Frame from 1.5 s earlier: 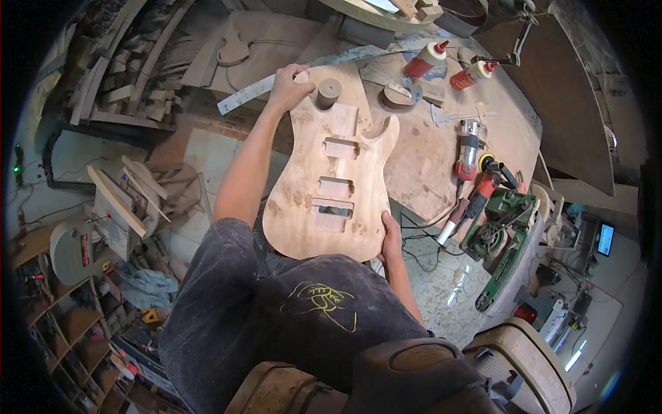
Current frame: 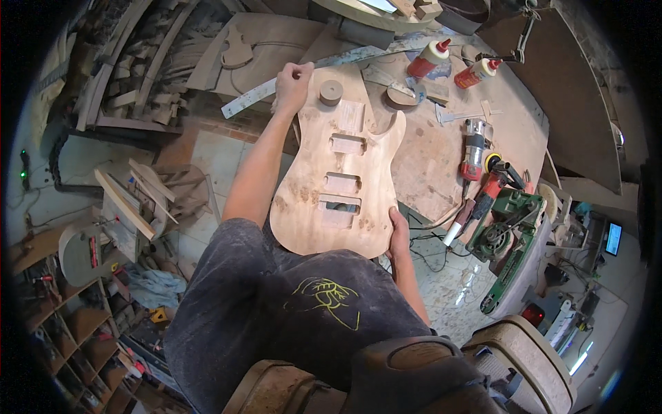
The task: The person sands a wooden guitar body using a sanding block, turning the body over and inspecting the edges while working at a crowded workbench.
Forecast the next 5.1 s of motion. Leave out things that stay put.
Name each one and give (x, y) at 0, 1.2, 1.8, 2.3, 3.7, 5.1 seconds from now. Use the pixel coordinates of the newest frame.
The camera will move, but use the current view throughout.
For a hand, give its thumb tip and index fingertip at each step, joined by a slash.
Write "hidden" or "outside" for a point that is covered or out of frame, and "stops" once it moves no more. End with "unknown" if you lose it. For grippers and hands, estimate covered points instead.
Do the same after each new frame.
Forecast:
wooden guitar body: (340, 177) (341, 180) (339, 177) (339, 177) (332, 173) (356, 226)
left hand: (309, 65)/(304, 70) (300, 63)/(305, 67) (300, 59)/(305, 68) (299, 59)/(304, 68) (326, 70)/(317, 70) (311, 202)/(284, 130)
right hand: (392, 208)/(379, 203) (393, 213)/(379, 207) (393, 208)/(379, 203) (392, 209)/(378, 204) (382, 210)/(369, 205) (402, 242)/(409, 225)

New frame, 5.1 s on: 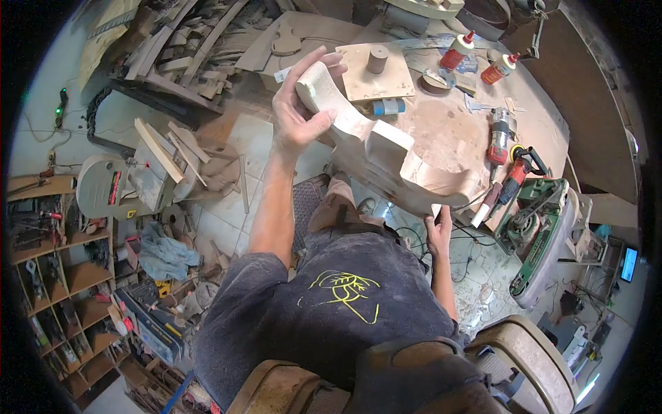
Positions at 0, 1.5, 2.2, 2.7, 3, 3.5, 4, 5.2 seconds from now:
wooden guitar body: (379, 172) (375, 164) (382, 154) (383, 143) (382, 142) (381, 139) stops
left hand: (336, 113)/(320, 50) (336, 71)/(336, 63) (355, 55)/(361, 52) (355, 44)/(363, 50) (355, 41)/(360, 49) (355, 39)/(359, 50) stops
right hand: (425, 214)/(433, 199) (425, 193)/(418, 195) (430, 184)/(418, 194) (431, 172)/(419, 183) (430, 171)/(417, 182) stops

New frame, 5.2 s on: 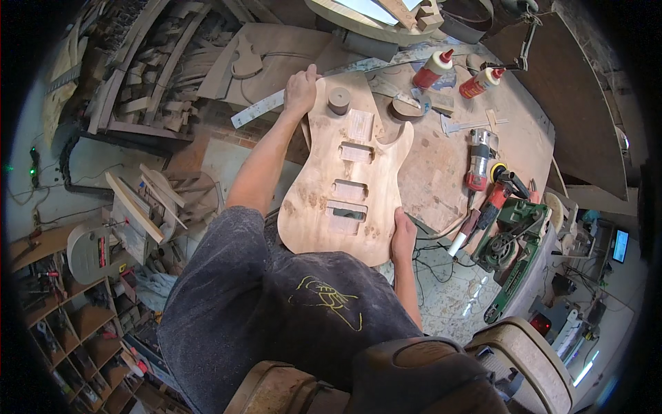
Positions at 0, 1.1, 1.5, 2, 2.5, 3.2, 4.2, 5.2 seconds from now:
wooden guitar body: (348, 181) (346, 179) (345, 179) (344, 179) (343, 187) (341, 247) (333, 238) (318, 195)
left hand: (311, 66)/(318, 79) (310, 64)/(317, 77) (319, 68)/(316, 75) (328, 88)/(323, 78) (317, 90)/(315, 83) (197, 200)/(261, 175) (221, 218)/(252, 178) (260, 121)/(272, 124)
right hand: (400, 209)/(388, 220) (398, 208)/(387, 217) (396, 207)/(385, 214) (395, 207)/(384, 214) (395, 212)/(385, 220) (415, 232)/(403, 219) (397, 212)/(384, 213) (377, 204)/(374, 196)

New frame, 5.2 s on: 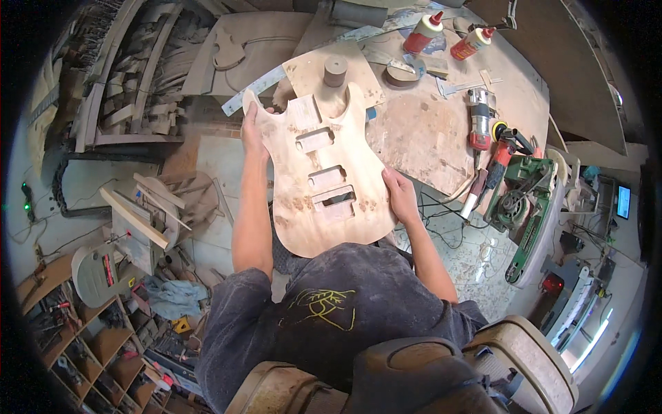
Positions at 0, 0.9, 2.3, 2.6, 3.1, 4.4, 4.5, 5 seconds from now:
wooden guitar body: (323, 172) (321, 149) (329, 139) (331, 136) (333, 135) (344, 138) (345, 140) (347, 146)
left hand: (251, 105)/(264, 107) (251, 87)/(267, 93) (286, 90)/(282, 91) (287, 87)/(288, 88) (284, 90)/(277, 93) (282, 109)/(296, 112) (281, 112)/(296, 114) (285, 120)/(298, 118)
right hand: (385, 172)/(379, 166) (383, 146)/(377, 143) (392, 137)/(383, 140) (393, 134)/(385, 140) (390, 121)/(384, 131) (349, 82)/(358, 72) (349, 83)/(358, 73) (356, 95)/(365, 78)

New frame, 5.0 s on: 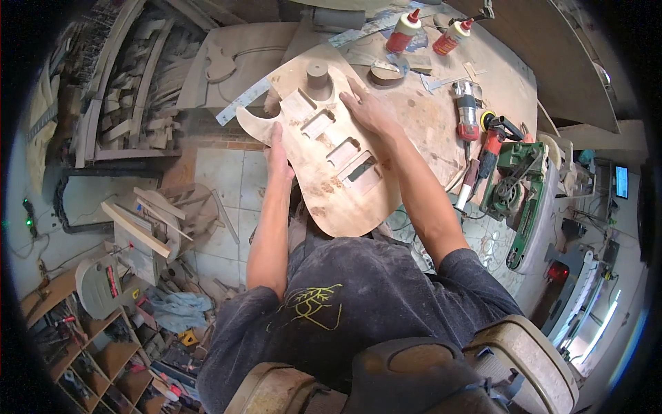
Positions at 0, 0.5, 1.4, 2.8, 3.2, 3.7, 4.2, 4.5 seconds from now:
wooden guitar body: (339, 147) (348, 156) (350, 161) (335, 135) stops
left hand: (278, 125)/(291, 123) (286, 136)/(298, 134) (287, 148)/(298, 145) (273, 110)/(288, 114) (274, 106)/(286, 114) (275, 103)/(286, 108) stops
right hand: (344, 96)/(352, 80) (350, 105)/(355, 86) (346, 109)/(350, 89) (339, 79)/(348, 65) (340, 75)/(346, 62) (343, 78)/(349, 64) (337, 71)/(347, 71) (337, 70)/(346, 72)

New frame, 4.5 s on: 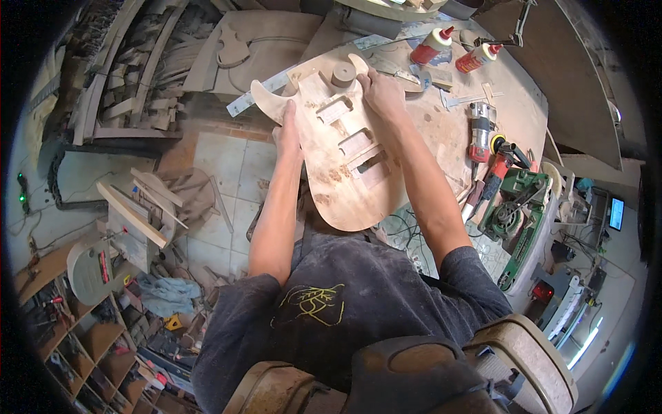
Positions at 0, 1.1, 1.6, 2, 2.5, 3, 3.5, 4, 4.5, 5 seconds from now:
wooden guitar body: (351, 137) (348, 144) (348, 150) (354, 156) (356, 166) (354, 159) (349, 146) (349, 142) stops
left hand: (292, 102)/(300, 106) (285, 112)/(300, 111) (288, 118)/(302, 116) (291, 124)/(305, 123) (293, 140)/(305, 139) (292, 130)/(303, 134) (285, 118)/(296, 124) (287, 111)/(302, 115) (288, 107)/(303, 106) (288, 105)/(303, 110)
right hand: (359, 75)/(368, 78) (356, 82)/(364, 86) (356, 88)/(365, 93) (360, 95)/(369, 99) (360, 107)/(371, 111) (360, 96)/(369, 101) (357, 82)/(363, 86) (356, 77)/(363, 80) (357, 74)/(361, 75) (361, 78)/(367, 82)

